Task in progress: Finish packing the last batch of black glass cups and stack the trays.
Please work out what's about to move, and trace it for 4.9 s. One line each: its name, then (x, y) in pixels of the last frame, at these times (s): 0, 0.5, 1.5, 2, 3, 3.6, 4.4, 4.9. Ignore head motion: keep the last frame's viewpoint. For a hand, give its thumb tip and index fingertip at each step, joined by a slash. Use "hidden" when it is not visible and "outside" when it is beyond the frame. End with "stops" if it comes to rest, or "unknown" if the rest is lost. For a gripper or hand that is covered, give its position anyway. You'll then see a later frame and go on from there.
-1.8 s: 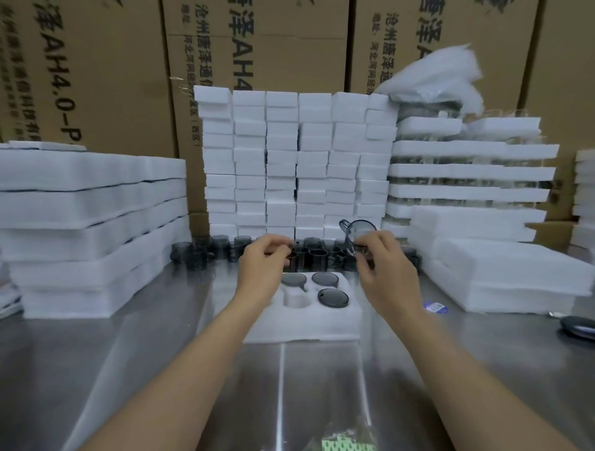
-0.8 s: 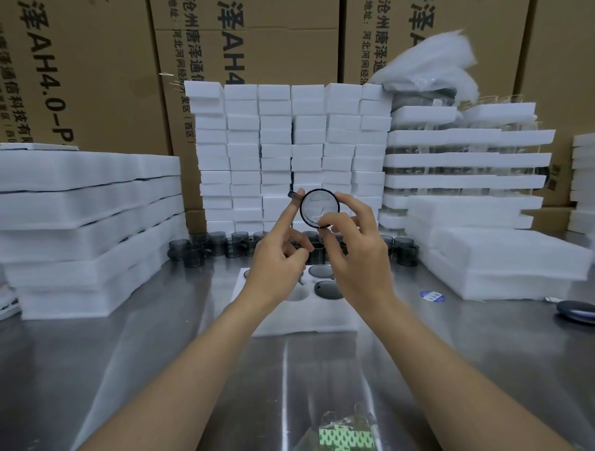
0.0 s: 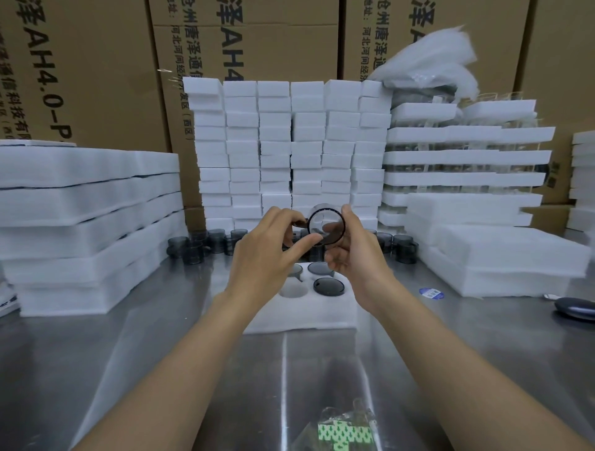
black glass cup with handle: (326, 224) (314, 216) (314, 237) (298, 224) (295, 273) (290, 283) hidden hidden
white foam tray with six cup slots: (299, 301) (299, 301) (299, 301) (299, 301) (299, 301) (299, 301) (278, 304) (306, 298)
left hand: (316, 233)/(303, 225) (305, 223)/(293, 221) (299, 212)/(318, 240) (286, 212)/(304, 229) (279, 253)/(288, 255) (275, 267)/(288, 265) (275, 256)/(280, 264) (230, 275)/(236, 260)
right hand: (344, 207)/(323, 232) (319, 216)/(311, 222) (308, 233)/(323, 204) (298, 244)/(313, 218) (287, 289)/(281, 251) (293, 279)/(274, 265) (278, 291)/(279, 299) (314, 276)/(342, 288)

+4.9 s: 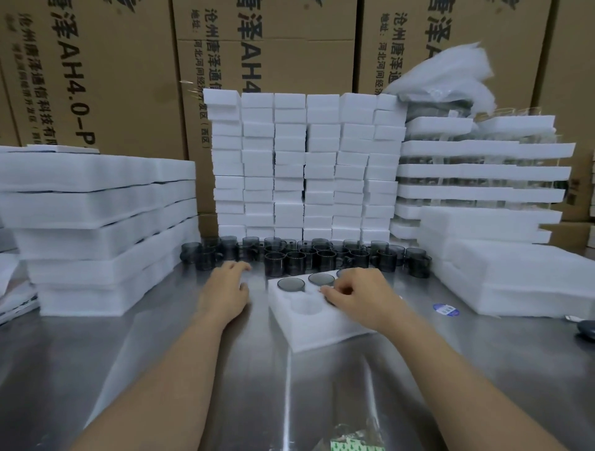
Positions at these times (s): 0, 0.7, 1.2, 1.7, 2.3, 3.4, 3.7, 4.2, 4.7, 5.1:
black glass cup with handle: (273, 264) (268, 265) (292, 238) (327, 228) (349, 214) (339, 219) (335, 219) (353, 233) (314, 243) (308, 248)
white foam tray with six cup slots: (321, 310) (329, 312) (328, 312) (332, 316) stops
left hand: (241, 282)/(248, 267) (262, 266)/(265, 267) (288, 230)/(288, 240) (326, 243)/(313, 221) (322, 261)/(325, 209) (331, 234)/(322, 196) (327, 236)/(319, 202) (327, 238)/(334, 234) (304, 230)/(327, 246) (301, 243)/(326, 248)
right hand: (326, 287)/(354, 300) (317, 288)/(346, 301) (323, 275)/(328, 289) (327, 249)/(344, 218) (344, 237)/(367, 198) (341, 219)/(332, 222) (332, 226)/(333, 225) (335, 234)/(350, 221) (309, 259)/(335, 213) (316, 247)/(309, 244)

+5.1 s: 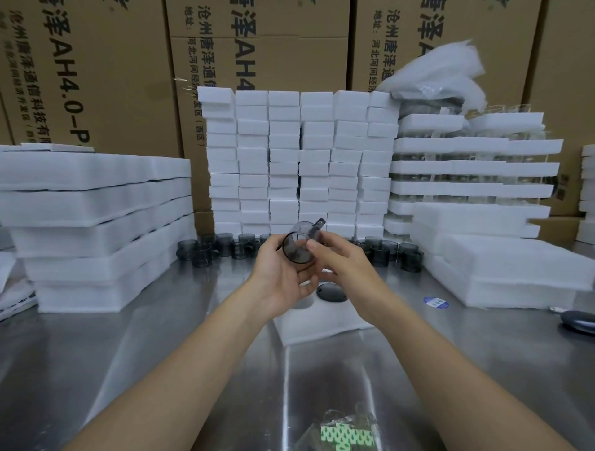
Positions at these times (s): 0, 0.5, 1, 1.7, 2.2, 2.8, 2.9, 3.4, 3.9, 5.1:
black glass cup with handle: (332, 293) (332, 293) (332, 293) (332, 293) (332, 293) (332, 293) (332, 293) (329, 267) (244, 113) hidden
black glass cup with handle: (301, 244) (307, 262) (300, 284) (297, 290) (297, 291) (298, 296) (298, 298) (298, 270) (211, 137) hidden
white foam tray with six cup slots: (327, 309) (327, 309) (327, 309) (327, 309) (327, 309) (325, 311) (327, 308) (333, 265) (261, 136) (83, 132)
left hand: (294, 239)/(318, 244) (266, 243)/(277, 240) (282, 260)/(285, 267) (280, 260)/(284, 266) (284, 260)/(281, 268) (298, 273)/(278, 269) (302, 276)/(277, 269) (297, 259)/(287, 245) (210, 139)/(213, 144) (31, 97)/outside
right hand: (308, 242)/(301, 239) (302, 252)/(315, 249) (272, 285)/(288, 266) (274, 284)/(294, 276) (279, 282)/(295, 278) (286, 295)/(301, 290) (310, 269)/(322, 268) (381, 228)/(371, 252) (351, 230)/(334, 250) (319, 279)/(317, 281)

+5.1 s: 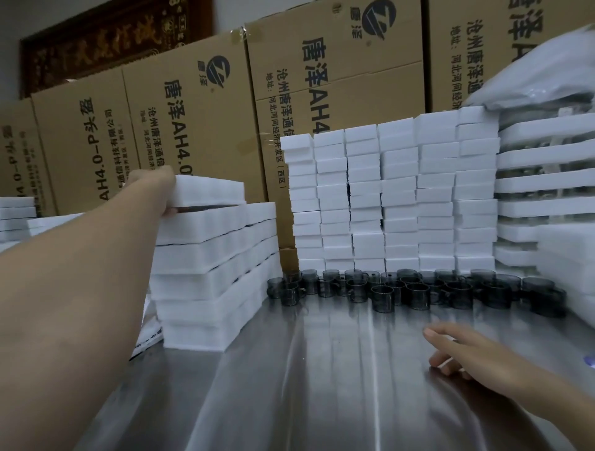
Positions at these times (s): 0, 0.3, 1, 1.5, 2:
white foam tray with six cup slots: (198, 192) (193, 193) (194, 193) (186, 197) (173, 197)
left hand: (165, 171)/(142, 184) (204, 175)/(170, 185) (207, 199)/(166, 189) (205, 176)/(162, 187) (238, 163)/(246, 167)
right hand: (426, 327)/(423, 329) (425, 334)/(421, 345) (425, 348)/(421, 349) stops

